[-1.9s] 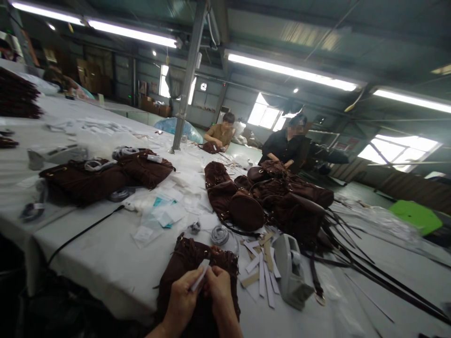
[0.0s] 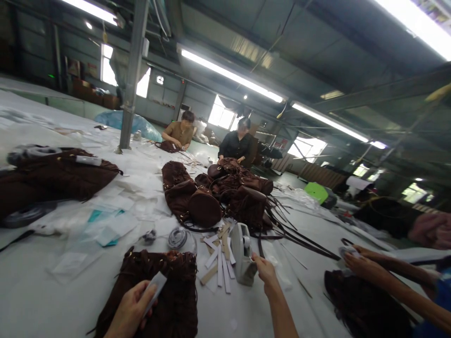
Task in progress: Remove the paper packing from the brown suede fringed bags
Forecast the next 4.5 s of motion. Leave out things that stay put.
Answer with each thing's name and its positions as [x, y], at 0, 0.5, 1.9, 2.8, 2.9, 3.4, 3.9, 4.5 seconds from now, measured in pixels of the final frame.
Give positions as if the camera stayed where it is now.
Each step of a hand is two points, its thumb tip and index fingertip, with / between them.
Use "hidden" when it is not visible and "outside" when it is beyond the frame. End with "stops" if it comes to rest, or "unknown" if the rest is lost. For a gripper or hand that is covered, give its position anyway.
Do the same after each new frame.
left hand: [159, 282]/[157, 293] [160, 284]/[157, 293] [154, 279]/[157, 284] [160, 296]/[159, 296] [161, 294]/[159, 295] [162, 293]/[159, 294] [162, 292]/[158, 293] [157, 285]/[155, 292]
right hand: [252, 249]/[251, 259] [253, 269]/[253, 279] [159, 281]/[163, 286] [254, 251]/[253, 253] [263, 249]/[259, 257] [256, 263]/[254, 269] [199, 287]/[200, 301] [156, 284]/[162, 301]

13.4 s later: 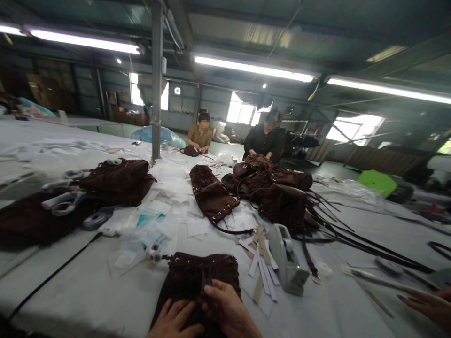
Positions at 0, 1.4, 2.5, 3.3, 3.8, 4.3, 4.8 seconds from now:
brown suede fringed bag: [199, 293] [200, 301] hidden [198, 297] [198, 301] [200, 300] [196, 303]
white wrapping paper: hidden hidden hidden [181, 288] [198, 307] [199, 303] [205, 293]
left hand: [188, 336]/[202, 324] [208, 271]/[203, 288] [192, 230]/[190, 237] [188, 273]/[190, 269] [209, 289]/[207, 285] [211, 282]/[208, 288] [212, 284]/[212, 288]

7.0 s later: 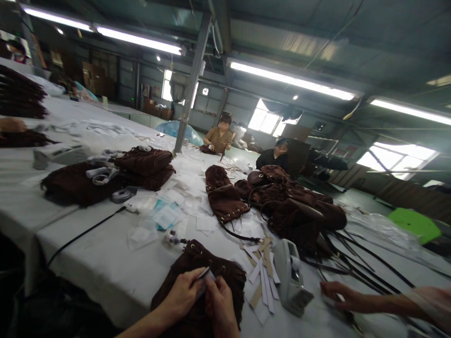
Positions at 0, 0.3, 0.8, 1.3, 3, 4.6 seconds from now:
white wrapping paper: [205, 281] [202, 280] [202, 283] [201, 288] [201, 292] [201, 286]
left hand: [207, 279]/[211, 274] [203, 280]/[203, 283] [202, 292]/[212, 290] [207, 279]/[200, 291] [207, 285]/[203, 296] [205, 277]/[208, 285]
right hand: [209, 274]/[210, 284] [205, 273]/[207, 281] [213, 273]/[207, 286] [211, 277]/[210, 292] [314, 291]/[314, 305] [211, 278]/[209, 286]

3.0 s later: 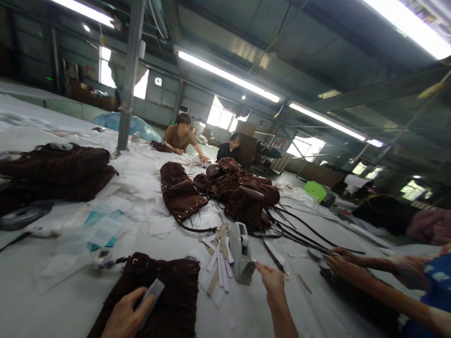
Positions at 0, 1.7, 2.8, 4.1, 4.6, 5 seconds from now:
white wrapping paper: [151, 299] [148, 293] [154, 286] [151, 285] [152, 286] [151, 292]
left hand: [156, 290]/[154, 301] [152, 282]/[156, 289] [152, 285]/[158, 285] [139, 300]/[146, 293] [150, 293]/[150, 298] [150, 296]/[148, 304]
right hand: [255, 256]/[256, 267] [158, 281]/[159, 289] [146, 289]/[144, 299] [149, 282]/[145, 289] [148, 286]/[145, 294] [254, 249]/[253, 259]

